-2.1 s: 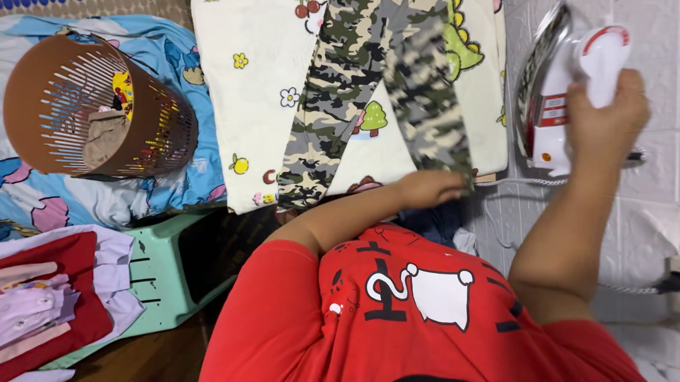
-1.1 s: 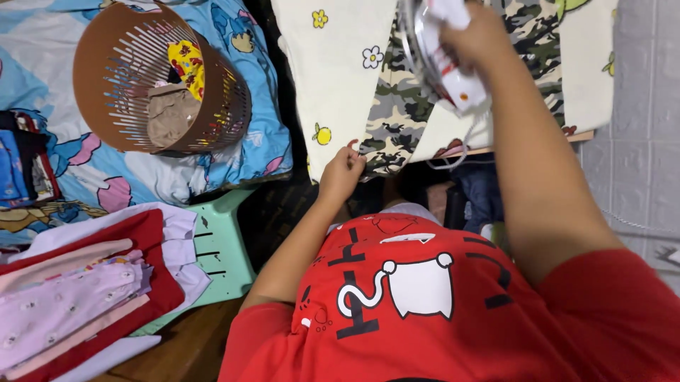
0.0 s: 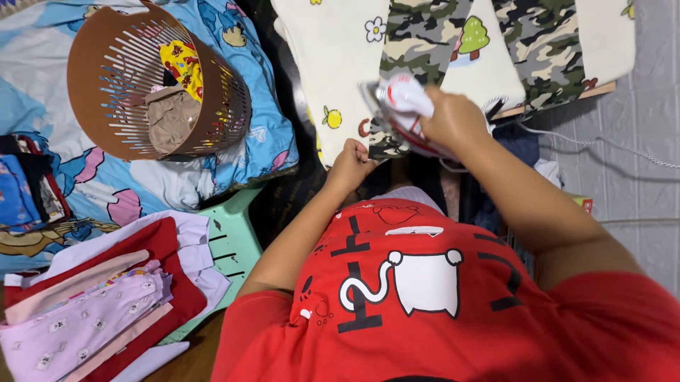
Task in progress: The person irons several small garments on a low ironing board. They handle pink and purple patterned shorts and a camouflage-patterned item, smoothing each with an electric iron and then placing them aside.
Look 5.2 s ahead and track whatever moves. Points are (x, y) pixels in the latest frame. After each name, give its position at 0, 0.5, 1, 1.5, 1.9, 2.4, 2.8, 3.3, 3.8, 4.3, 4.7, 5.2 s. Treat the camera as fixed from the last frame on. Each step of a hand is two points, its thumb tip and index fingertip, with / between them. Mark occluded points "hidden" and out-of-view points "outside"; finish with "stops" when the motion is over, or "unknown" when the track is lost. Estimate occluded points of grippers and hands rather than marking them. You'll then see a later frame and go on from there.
white and red electric iron: (414, 117) (421, 135) (433, 70) outside (546, 40) outside outside outside outside outside outside outside
camouflage pants: (457, 27) outside outside outside outside outside outside outside outside outside outside outside
left hand: (376, 164)/(361, 152) (347, 132)/(341, 129) (404, 137)/(404, 116) (413, 128)/(417, 99) (422, 120)/(422, 91) (442, 53)/(419, 48) (444, 66)/(422, 61) (436, 96)/(419, 81) (534, 97)/(542, 67) (583, 102)/(576, 84) outside outside
right hand: (428, 115)/(427, 98) (429, 141)/(427, 121) (448, 69)/(453, 52) outside (534, 38)/(525, 21) outside outside outside outside outside outside outside

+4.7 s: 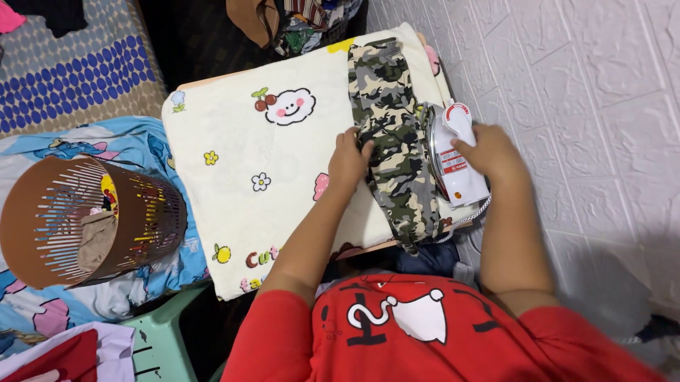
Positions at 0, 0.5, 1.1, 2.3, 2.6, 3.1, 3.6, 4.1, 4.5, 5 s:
white and red electric iron: (455, 154) (426, 169) (408, 149) (387, 146) (419, 195) (410, 237) (398, 240) (451, 224) (437, 163) (438, 153)
camouflage pants: (393, 143) (383, 144) (380, 149) (372, 154) (376, 147) (379, 153) (375, 151) (370, 148) (344, 160) (356, 202)
left hand: (369, 143)/(356, 133) (358, 142)/(349, 140) (354, 141)/(352, 145) (345, 143)/(344, 148) (343, 143)/(342, 148) (347, 144)/(344, 150) (349, 150)/(343, 163) (356, 155)/(361, 150) (343, 159)/(349, 146) (314, 251)/(310, 239)
right hand: (455, 140)/(470, 131) (425, 149)/(439, 140) (403, 136)/(412, 126) (384, 140)/(388, 131) (421, 186)/(430, 173) (413, 238)/(414, 222) (401, 244)/(404, 227) (453, 228)/(461, 219) (439, 159)/(456, 138) (427, 177)/(420, 167)

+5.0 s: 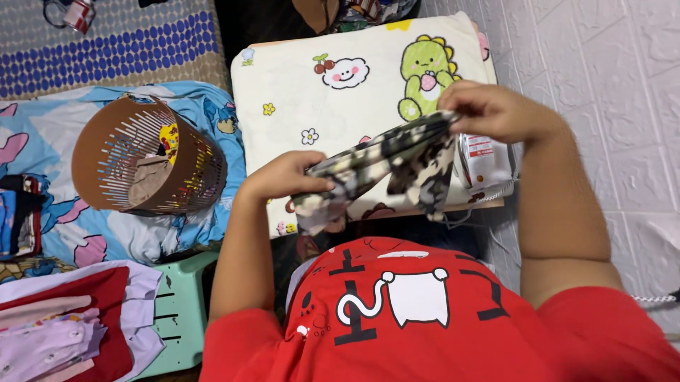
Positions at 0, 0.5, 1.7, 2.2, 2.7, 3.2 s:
camouflage pants: (377, 164) (386, 60) (375, 104) (370, 103) (360, 103) (372, 98)
left hand: (332, 186)/(329, 177) (303, 134)/(310, 129) (311, 176)/(303, 176) (316, 184)/(311, 184) (298, 191)/(300, 194) (306, 191)/(300, 192)
right hand: (450, 126)/(445, 117) (477, 45)/(472, 31) (454, 43)/(461, 36) (418, 19)/(412, 11) (396, 10)/(396, 4) (421, 6)/outside

